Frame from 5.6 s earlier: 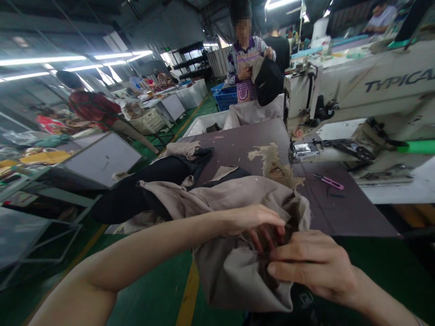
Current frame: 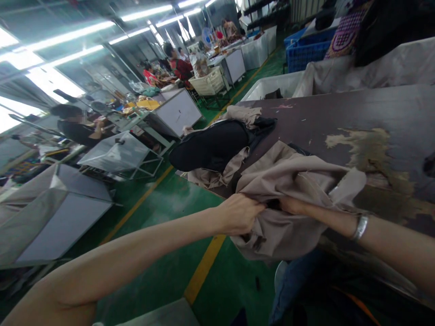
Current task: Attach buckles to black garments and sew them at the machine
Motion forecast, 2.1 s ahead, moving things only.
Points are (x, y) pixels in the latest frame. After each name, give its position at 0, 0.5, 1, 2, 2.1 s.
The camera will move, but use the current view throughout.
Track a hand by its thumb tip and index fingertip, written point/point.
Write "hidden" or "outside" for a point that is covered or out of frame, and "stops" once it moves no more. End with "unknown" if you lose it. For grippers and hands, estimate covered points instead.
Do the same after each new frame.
black garment with beige lining and metal buckles: (285, 201) (287, 201) (285, 201) (305, 209) (318, 216)
left hand: (255, 221)/(260, 217) (260, 217)/(265, 212) (261, 202)/(260, 199) (296, 190)/(298, 188) (308, 193)/(307, 191)

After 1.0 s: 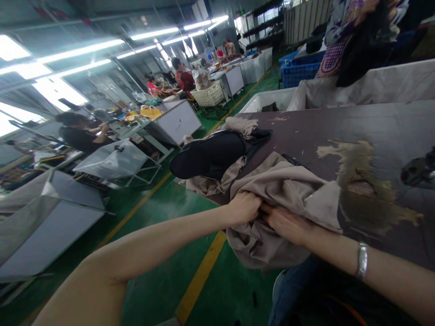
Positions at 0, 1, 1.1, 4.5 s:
black garment with beige lining and metal buckles: (279, 208) (296, 215) (307, 221) (373, 275)
left hand: (256, 209)/(255, 206) (288, 197)/(290, 195) (298, 199)/(297, 198) (371, 247)/(386, 257)

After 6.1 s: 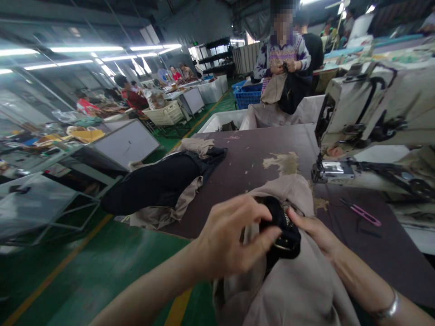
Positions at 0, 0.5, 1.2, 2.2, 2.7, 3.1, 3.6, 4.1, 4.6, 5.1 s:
black garment with beige lining and metal buckles: (282, 254) (288, 279) (281, 284) (260, 307) (269, 297) (258, 308) (257, 301) (259, 297) (258, 294) (262, 289)
left hand: (273, 229)/(266, 214) (275, 279)/(264, 298) (256, 283)/(248, 306) (246, 279)/(248, 285) (267, 285)/(258, 301) (256, 280)/(251, 294) (255, 276)/(247, 288) (260, 274)/(249, 289) (255, 263)/(242, 274) (253, 257)/(238, 269)
right hand: (283, 210)/(268, 211) (284, 262)/(273, 221) (278, 237)/(271, 213) unknown

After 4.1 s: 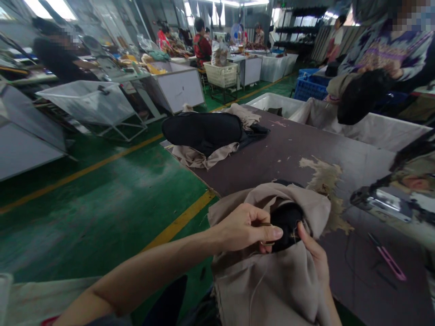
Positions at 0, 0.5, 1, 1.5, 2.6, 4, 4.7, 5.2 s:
black garment with beige lining and metal buckles: (271, 252) (272, 249) (272, 249) (272, 249) (271, 246) (285, 252) (338, 155) (299, 192)
left hand: (288, 235)/(267, 241) (287, 226)/(265, 228) (283, 221)/(262, 224) (282, 222)/(260, 224) (288, 229)/(266, 231) (279, 238)/(262, 246) (367, 106)/(380, 132) (311, 208)/(318, 212)
right hand: (293, 223)/(277, 219) (294, 224)/(280, 222) (293, 222)/(274, 219) (291, 221)/(274, 220) (296, 221)/(282, 221) (306, 242)/(291, 217) (396, 246)/(429, 247) (326, 179)/(347, 175)

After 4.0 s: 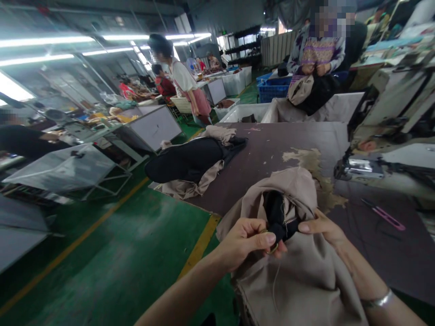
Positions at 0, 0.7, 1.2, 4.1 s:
black garment with beige lining and metal buckles: (285, 246) (281, 155) (281, 187) (284, 226)
left hand: (275, 236)/(265, 249) (283, 116)/(302, 129) (284, 201)/(295, 201) (288, 179)/(285, 181)
right hand: (300, 230)/(282, 212) (350, 208)/(372, 199) (303, 167)/(319, 156) unknown

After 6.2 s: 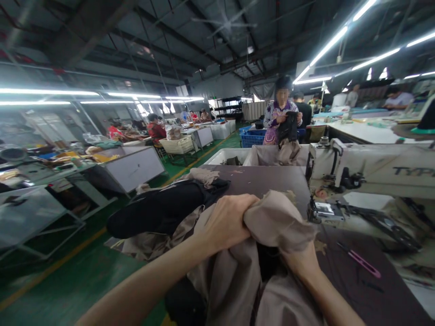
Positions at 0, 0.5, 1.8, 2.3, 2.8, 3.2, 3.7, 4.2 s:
black garment with beige lining and metal buckles: (255, 261) (260, 268) (271, 277) (268, 278) (265, 277) (262, 279) (261, 280) (261, 282)
left hand: (254, 221)/(259, 217) (262, 227)/(264, 216) (264, 249)/(257, 256) (264, 260)/(253, 281) (257, 250)/(248, 272) (249, 241)/(241, 266) (257, 246)/(241, 254) (263, 246)/(244, 253)

